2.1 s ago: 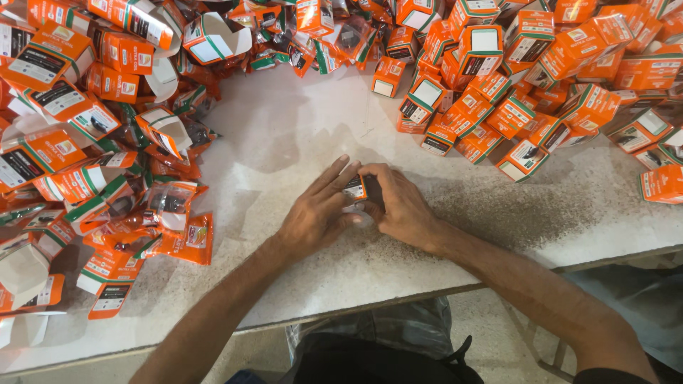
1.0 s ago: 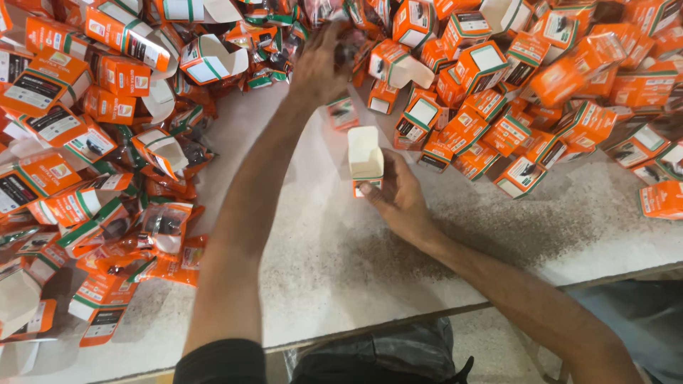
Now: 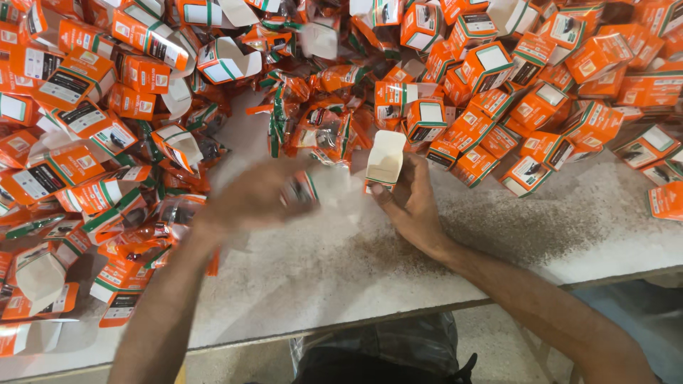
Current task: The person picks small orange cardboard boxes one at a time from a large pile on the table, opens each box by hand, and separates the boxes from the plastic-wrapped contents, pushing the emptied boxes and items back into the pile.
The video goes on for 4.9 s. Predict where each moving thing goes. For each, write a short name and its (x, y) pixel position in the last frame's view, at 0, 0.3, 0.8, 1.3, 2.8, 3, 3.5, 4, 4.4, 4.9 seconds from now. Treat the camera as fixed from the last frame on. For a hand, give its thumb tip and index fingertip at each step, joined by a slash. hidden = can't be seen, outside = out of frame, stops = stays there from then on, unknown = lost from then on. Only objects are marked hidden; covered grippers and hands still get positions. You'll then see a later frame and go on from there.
small orange cardboard box: (382, 171) (357, 192) (368, 202) (347, 204) (356, 207) (356, 211) (343, 216) hidden hidden hidden
small orange cardboard box: (301, 190) (277, 165) (238, 126) stops
orange and green plastic packet: (320, 133) (328, 136) (353, 212) (348, 204) hidden hidden hidden hidden hidden hidden
orange and green plastic packet: (357, 128) (357, 128) (357, 128) (357, 128) (357, 128) (357, 128) (357, 128) (357, 128) (351, 140) (363, 204)
small orange cardboard box: hidden hidden hidden hidden hidden hidden hidden (401, 147) (372, 194) (361, 195)
left hand: (313, 207)/(317, 163) (319, 151)/(337, 111) (339, 227)/(331, 223) (346, 210)/(344, 195) (354, 226)/(352, 211) (350, 236)/(351, 225) (362, 137)/(357, 102) (389, 176)/(385, 144) (364, 150)/(361, 128) (362, 222)/(363, 195)
right hand: (374, 189)/(392, 155) (357, 215)/(370, 176) (358, 220)/(364, 192) (352, 230)/(361, 196) (358, 227)/(370, 191) (360, 232)/(361, 194) (365, 234)/(360, 224) (398, 172)/(422, 124) (365, 219)/(374, 184) (365, 226)/(368, 189)

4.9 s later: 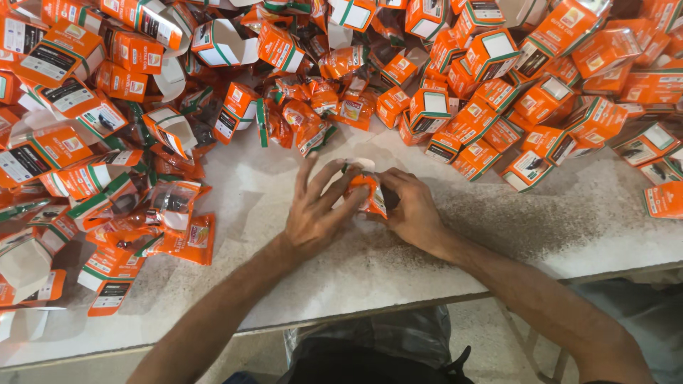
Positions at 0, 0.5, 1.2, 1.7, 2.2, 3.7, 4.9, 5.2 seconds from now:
orange and green plastic packet: (368, 195) (356, 190) (356, 191) hidden hidden hidden hidden hidden
small orange cardboard box: (361, 187) (357, 190) (358, 192) (363, 195) (398, 144) hidden hidden hidden
orange and green plastic packet: (306, 127) (306, 127) (306, 127) (306, 127) (306, 127) (357, 188) hidden hidden
left hand: (361, 214)/(364, 187) (355, 187)/(338, 168) (358, 187)/(353, 173) (358, 207)/(355, 194) (302, 160)/(302, 138) (360, 193)/(350, 179) (352, 211)/(357, 185) (363, 213)/(364, 193)
right hand: (364, 218)/(368, 181) (364, 215)/(370, 178) (368, 214)/(369, 192) (371, 213)/(371, 191) (400, 159)/(398, 147) (363, 212)/(368, 172) (367, 208)/(381, 180) (371, 209)/(370, 186)

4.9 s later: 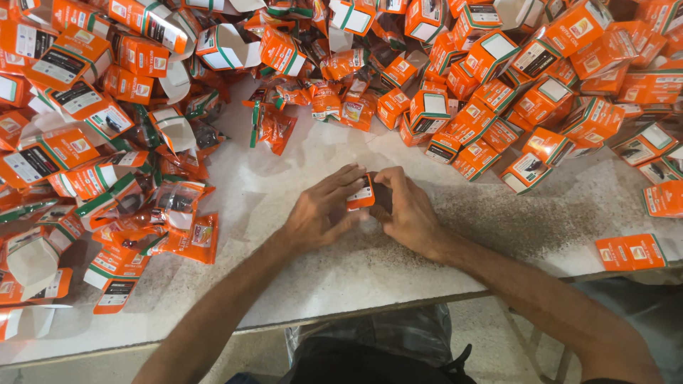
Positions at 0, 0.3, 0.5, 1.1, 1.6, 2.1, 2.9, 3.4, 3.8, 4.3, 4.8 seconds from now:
small orange cardboard box: (361, 192) (361, 189) (358, 186) (580, 54) hidden hidden hidden hidden hidden hidden hidden
orange and green plastic packet: (271, 126) (271, 126) (271, 126) (271, 126) (289, 158) (353, 189) (344, 191) hidden hidden hidden hidden
small orange cardboard box: hidden hidden hidden hidden (354, 193) (348, 187) (344, 189) (346, 193) (352, 195) (380, 157) hidden
left hand: (353, 210)/(358, 184) (364, 211)/(365, 192) (348, 222)/(361, 197) (324, 186)/(336, 175) (286, 164)/(290, 141) (353, 205)/(355, 183) (344, 183)/(336, 180) (342, 186)/(343, 168) (348, 210)/(348, 196) (307, 202)/(304, 180) (282, 197)/(290, 183)
right hand: (368, 207)/(381, 179) (372, 208)/(371, 185) (368, 210)/(365, 199) (347, 215)/(351, 164) (359, 216)/(361, 181) (359, 214)/(358, 180) (358, 219)/(349, 185) (360, 213)/(357, 195) (363, 212)/(367, 181) (382, 173)/(381, 148) (341, 225)/(351, 161)

